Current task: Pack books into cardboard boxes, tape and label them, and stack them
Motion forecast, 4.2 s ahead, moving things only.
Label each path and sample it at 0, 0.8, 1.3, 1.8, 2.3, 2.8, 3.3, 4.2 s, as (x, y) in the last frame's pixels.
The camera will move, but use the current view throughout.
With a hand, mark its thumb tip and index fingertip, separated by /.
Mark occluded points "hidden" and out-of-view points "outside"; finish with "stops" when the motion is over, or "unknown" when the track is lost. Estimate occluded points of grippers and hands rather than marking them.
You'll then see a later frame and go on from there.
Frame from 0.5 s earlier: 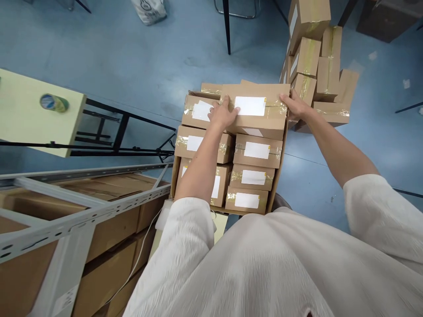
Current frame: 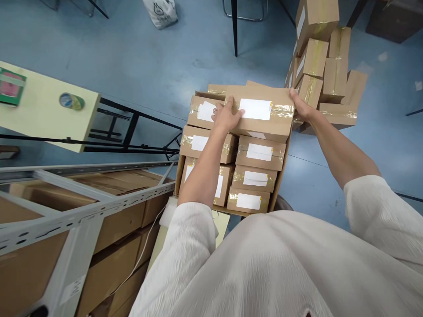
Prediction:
taped cardboard box with white label: (259, 112) (262, 118) (264, 120) (269, 122) stops
left hand: (244, 113)/(231, 97) (251, 118)/(240, 107) (235, 153)/(232, 138) (202, 207)/(200, 193) (190, 256)/(185, 241) outside/(172, 311) outside outside

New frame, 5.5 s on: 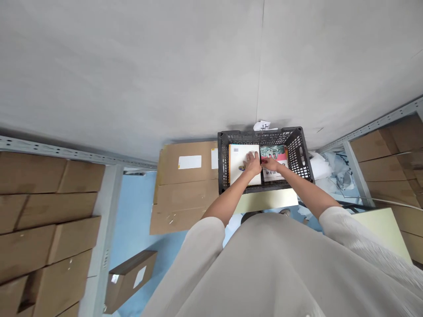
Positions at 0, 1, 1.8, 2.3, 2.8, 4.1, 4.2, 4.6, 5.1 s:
white book with blue cover illustration: (244, 164) (326, 168) (382, 251) (375, 245) (368, 236) (400, 254) (390, 246) (374, 234) (368, 229)
left hand: (260, 166)/(258, 152) (314, 168)/(321, 163) (368, 232)/(374, 222) (368, 228)/(370, 225) (365, 226)/(366, 220) (398, 237)/(398, 242) (381, 232)/(384, 238) (357, 222)/(361, 225) (353, 224)/(356, 221)
right hand: (261, 165)/(261, 165) (339, 167)/(336, 167) (390, 261)/(391, 258) (381, 258)/(378, 253) (370, 246)/(368, 245) (412, 273)/(401, 267) (401, 266)/(394, 262) (378, 251)/(375, 250) (369, 241)/(366, 242)

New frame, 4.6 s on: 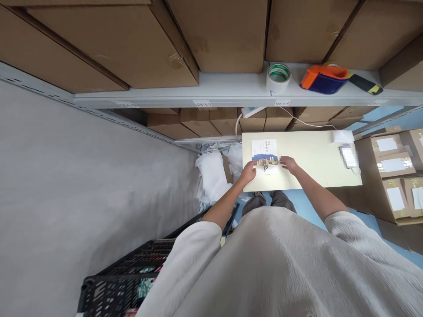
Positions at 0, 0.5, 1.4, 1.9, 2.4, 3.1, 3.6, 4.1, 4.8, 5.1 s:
white book with blue cover illustration: (266, 157) (263, 158) (263, 157) (266, 145) (262, 154) (270, 151) (254, 151) stops
left hand: (254, 170)/(258, 164) (256, 172)/(256, 163) (259, 172)/(256, 162) (262, 152)/(261, 149) (256, 164)/(253, 156) (264, 156)/(264, 156) (248, 157)/(246, 152) (256, 177)/(257, 167) stops
right hand: (280, 159)/(280, 158) (273, 160)/(274, 161) (270, 159)/(275, 161) (271, 150)/(268, 157) (273, 161)/(274, 160) (273, 158)/(276, 157) (266, 167)/(264, 163) (270, 175)/(266, 166) stops

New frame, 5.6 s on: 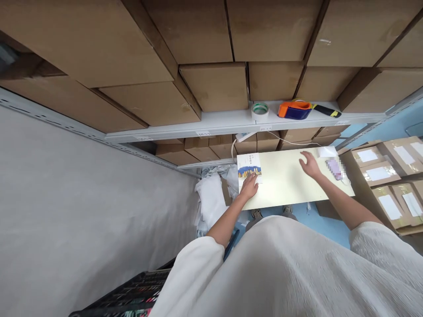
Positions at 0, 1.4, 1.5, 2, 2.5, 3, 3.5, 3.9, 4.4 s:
black and yellow utility knife: (327, 110) (332, 119) (336, 135) (328, 173) (327, 176) (329, 179) stops
orange and blue tape dispenser: (295, 110) (295, 110) (295, 110) (295, 110) (295, 110) (295, 110) (292, 110) (303, 119) (319, 163)
left hand: (256, 184)/(258, 175) (295, 177)/(295, 171) (297, 177)/(296, 172) (299, 185)/(299, 179) (296, 186)/(296, 180) (286, 180)/(286, 174) (270, 181)/(272, 175) (271, 183)/(274, 178) (284, 185)/(287, 181)
right hand: (299, 159)/(298, 153) (334, 129)/(335, 123) (337, 142)/(337, 138) (330, 179)/(328, 177) (329, 181)/(327, 178) (312, 131)/(310, 122) (296, 113)/(295, 108) (306, 130)/(306, 123) (316, 169)/(318, 167)

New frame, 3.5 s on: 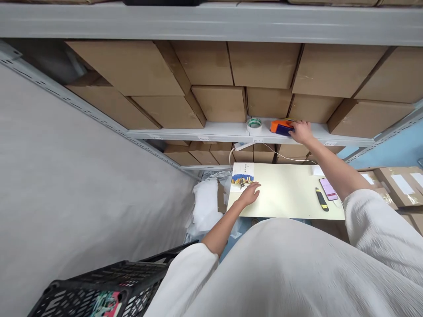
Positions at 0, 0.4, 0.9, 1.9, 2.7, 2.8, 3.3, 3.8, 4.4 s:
orange and blue tape dispenser: (283, 128) (289, 136) (306, 179) (310, 193) (306, 192) stops
left hand: (258, 191)/(261, 186) (258, 193)/(263, 189) (271, 197)/(276, 194) (273, 204)/(276, 200) (217, 234)/(217, 225) (210, 241)/(210, 231) (200, 235)/(199, 226) (199, 213)/(199, 208) (212, 214)/(211, 211)
right hand: (287, 130)/(288, 126) (293, 146)/(294, 140) (305, 186)/(307, 184) (304, 196)/(308, 196) (233, 203)/(234, 200) (223, 208)/(225, 206) (203, 210)/(205, 208) (205, 189)/(206, 189) (213, 189)/(213, 187)

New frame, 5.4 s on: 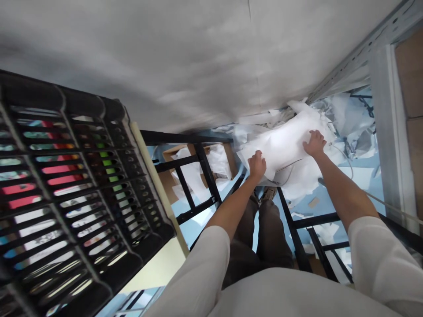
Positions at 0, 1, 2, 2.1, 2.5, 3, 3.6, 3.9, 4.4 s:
white book with blue cover illustration: outside outside outside outside outside outside (422, 299) (414, 294) outside
white foam wrapping sheet: (281, 146) (300, 165) outside outside outside (348, 314) (337, 304) (337, 305) (342, 308)
left hand: (262, 160)/(264, 154) (264, 174)/(268, 169) outside outside/(390, 305) (369, 307)/(391, 288) (343, 298)/(364, 282) (328, 285)/(355, 276) stops
right hand: (301, 142)/(307, 132) (335, 165)/(329, 162) outside outside outside outside/(388, 316) (397, 301)/(392, 297) (402, 298)/(392, 295) outside

